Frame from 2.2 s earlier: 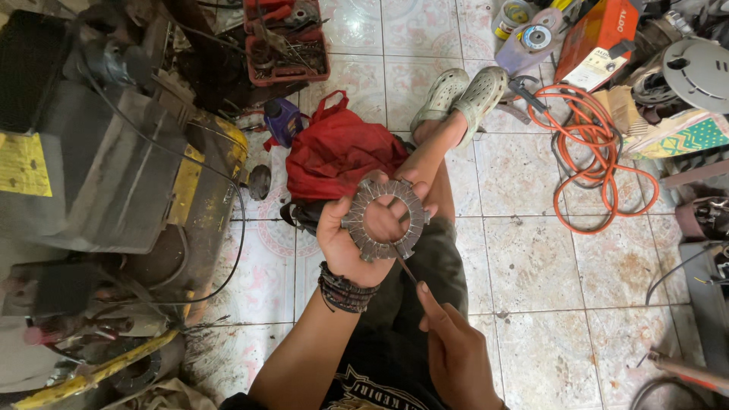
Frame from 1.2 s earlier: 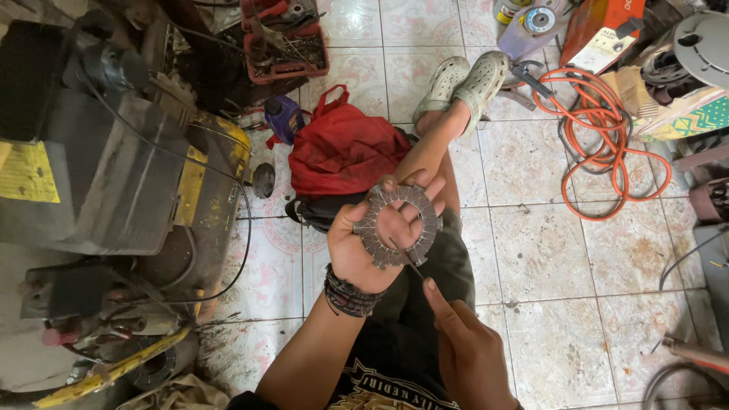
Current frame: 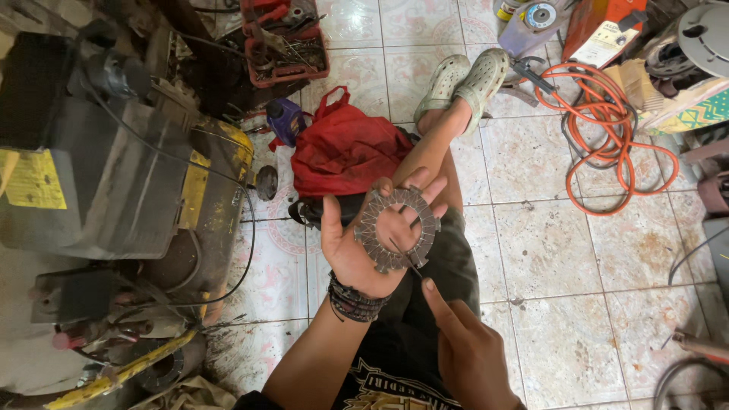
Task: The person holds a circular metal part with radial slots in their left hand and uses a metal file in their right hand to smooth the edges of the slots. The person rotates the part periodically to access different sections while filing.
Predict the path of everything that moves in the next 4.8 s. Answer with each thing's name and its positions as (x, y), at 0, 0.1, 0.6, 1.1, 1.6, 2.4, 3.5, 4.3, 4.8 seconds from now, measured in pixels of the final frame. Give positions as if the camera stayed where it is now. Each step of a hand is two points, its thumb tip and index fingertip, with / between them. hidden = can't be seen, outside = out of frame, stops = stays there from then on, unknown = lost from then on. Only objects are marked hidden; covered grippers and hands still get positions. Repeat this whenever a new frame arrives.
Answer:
slotted metal ring (clutch plate): (398, 228) (402, 231) (395, 223) (402, 219) (417, 221) (408, 216) (407, 222) (390, 215) (399, 219)
thin flat metal file (saw blade): (417, 271) (413, 262) (418, 270) (428, 272) (427, 251) (425, 260) (417, 255) (420, 266) (417, 256)
left hand: (329, 207)/(387, 192) (333, 209)/(394, 199) (321, 204)/(385, 188) (326, 200)/(388, 189) (349, 197)/(422, 175) (340, 190)/(399, 186) (338, 198)/(399, 189) (320, 197)/(378, 182) (326, 199)/(387, 187)
right hand: (449, 328)/(431, 292) (442, 320)/(425, 280) (450, 325)/(432, 290) (459, 324)/(440, 290) (452, 308)/(435, 272) (453, 315)/(435, 278) (445, 304)/(426, 272) (448, 315)/(431, 281) (448, 305)/(429, 276)

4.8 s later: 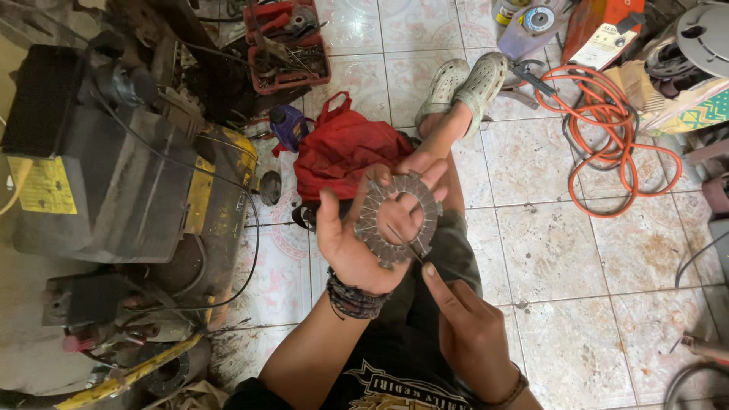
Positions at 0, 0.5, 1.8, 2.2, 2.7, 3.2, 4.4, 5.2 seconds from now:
slotted metal ring (clutch plate): (399, 219) (358, 204) (378, 199) (381, 200) (409, 207) (400, 202) (395, 207) (396, 209)
thin flat metal file (saw blade): (418, 256) (457, 257) (422, 267) (423, 266) (426, 247) (426, 255) (419, 251) (418, 243)
left hand: (327, 200)/(386, 187) (287, 194)/(346, 178) (318, 172)/(370, 172) (321, 172)/(376, 171) (349, 178)/(404, 183) (336, 178)/(392, 175) (333, 184)/(382, 176) (336, 183)/(386, 183)
right hand: (450, 305)/(430, 276) (485, 316)/(471, 278) (446, 316)/(434, 279) (453, 316)/(436, 281) (455, 302)/(437, 267) (449, 306)/(439, 274) (447, 303)/(432, 269) (445, 296)/(430, 262)

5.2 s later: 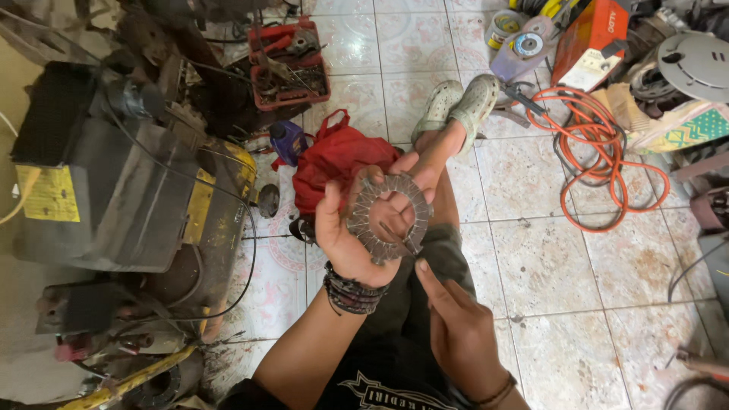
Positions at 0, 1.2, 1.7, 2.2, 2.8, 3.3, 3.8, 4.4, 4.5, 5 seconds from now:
slotted metal ring (clutch plate): (390, 218) (386, 219) (382, 217) (402, 223) (395, 220) (387, 216) (404, 220) (407, 220) (415, 222) (396, 210)
thin flat metal file (saw blade): (411, 253) (414, 261) (414, 265) (415, 250) (415, 254) (425, 271) (419, 249) (425, 252) (427, 250) (428, 261)
left hand: (333, 193)/(381, 193) (329, 198)/(376, 189) (324, 196)/(370, 193) (350, 197)/(396, 197) (339, 197)/(387, 190) (325, 191)/(374, 182) (350, 194)/(396, 194) (363, 193)/(402, 194) (369, 194)/(414, 194) (347, 185)/(388, 188)
right hand: (438, 305)/(423, 271) (443, 310)/(428, 278) (442, 314)/(429, 284) (445, 303)/(426, 267) (444, 306)/(428, 271) (458, 323)/(440, 291) (449, 302)/(430, 267) (447, 305)/(434, 271) (446, 303)/(436, 268) (459, 315)/(438, 277)

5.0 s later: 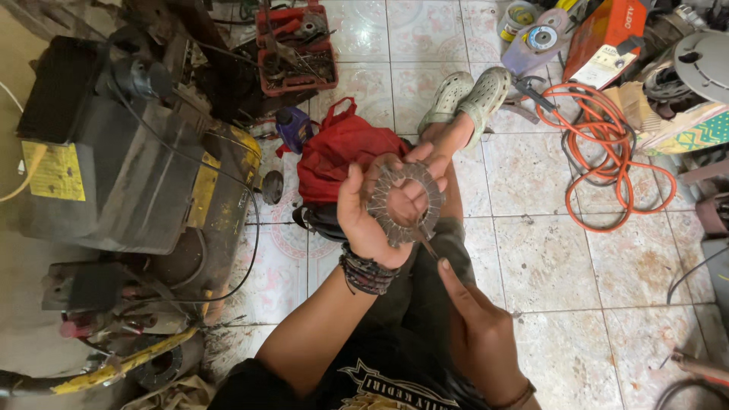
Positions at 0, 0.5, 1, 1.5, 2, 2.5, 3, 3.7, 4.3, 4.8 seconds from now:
slotted metal ring (clutch plate): (406, 202) (373, 185) (398, 208) (414, 213) (400, 233) (375, 221) (384, 229) (380, 222) (394, 224) (424, 225)
thin flat metal file (saw blade): (434, 254) (457, 261) (418, 253) (466, 238) (462, 216) (431, 256) (428, 254) (424, 243) (472, 249) (463, 255)
left hand: (357, 174)/(398, 179) (310, 161)/(365, 148) (366, 210)/(407, 198) (370, 199)/(395, 196) (361, 226)/(408, 197) (336, 213)/(373, 187) (352, 226)/(387, 199) (344, 217)/(378, 188) (346, 178)/(422, 194) (339, 224)/(392, 177)
right hand: (463, 310)/(444, 271) (479, 317)/(468, 281) (445, 300)/(429, 268) (451, 252)/(493, 214) (449, 243)/(477, 199) (451, 301)/(440, 267) (454, 304)/(438, 270) (452, 291)/(435, 259) (458, 274)/(482, 238) (452, 264)/(497, 232)

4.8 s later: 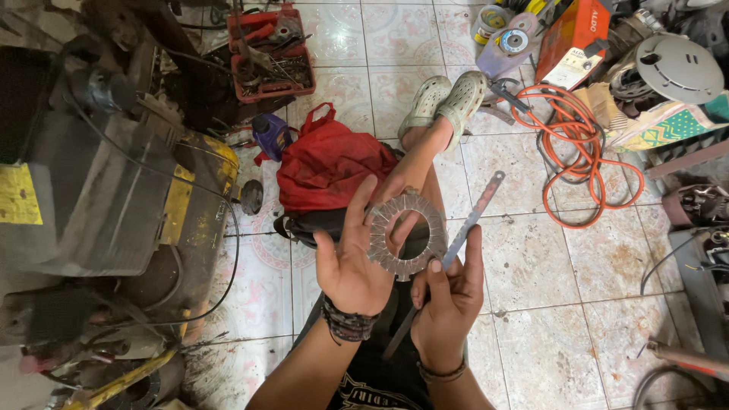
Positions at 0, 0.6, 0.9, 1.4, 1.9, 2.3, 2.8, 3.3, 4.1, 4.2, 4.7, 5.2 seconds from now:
slotted metal ring (clutch plate): (407, 235) (382, 228) (384, 227) (386, 223) (398, 227) (395, 223) (402, 223) (392, 225) (376, 222) (374, 220) (381, 230) (387, 225)
thin flat metal file (saw blade): (447, 262) (420, 272) (417, 283) (412, 278) (411, 258) (411, 263) (415, 259) (407, 260) (416, 283) (417, 284) (406, 275) (409, 266)
left hand: (319, 238)/(371, 187) (314, 204)/(374, 194) (323, 201)/(379, 192) (341, 195)/(379, 197) (360, 197)/(391, 201) (353, 193)/(384, 197) (360, 191)/(392, 196) (349, 195)/(380, 197) (322, 195)/(365, 194) (319, 193)/(362, 192) (337, 202)/(371, 204) (343, 196)/(374, 198)
right hand: (435, 272)/(479, 238) (431, 319)/(429, 282) (429, 326)/(425, 292) (438, 323)/(423, 292) (429, 305)/(418, 275) (432, 310)/(421, 280) (436, 306)/(425, 277) (430, 310)/(416, 275) (446, 326)/(429, 297) (446, 329)/(430, 298) (432, 319)/(415, 289) (435, 311)/(418, 284)

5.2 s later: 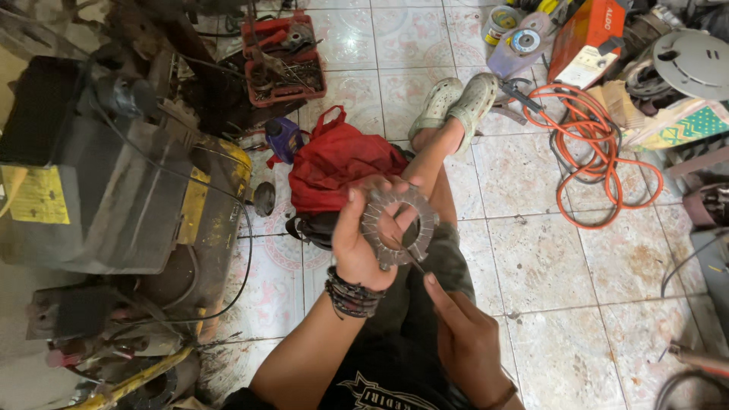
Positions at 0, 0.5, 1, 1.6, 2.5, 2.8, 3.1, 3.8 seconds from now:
slotted metal ring (clutch plate): (399, 225) (382, 216) (403, 226) (379, 217) (399, 231) (400, 228) (395, 227) (384, 221)
thin flat metal file (saw blade): (420, 268) (424, 270) (419, 255) (427, 277) (414, 260) (419, 261) (416, 262) (458, 256)
left hand: (355, 197)/(386, 199) (328, 191)/(365, 187) (357, 202)/(389, 203) (316, 191)/(365, 183) (355, 206)/(391, 204) (358, 201)/(392, 200) (350, 200)/(387, 198) (315, 222)/(362, 197)
right hand: (447, 313)/(429, 285) (460, 321)/(436, 287) (447, 301)/(430, 274) (458, 319)/(440, 293) (440, 305)/(423, 278) (443, 304)/(428, 278) (440, 306)/(425, 280) (454, 282)/(474, 243)

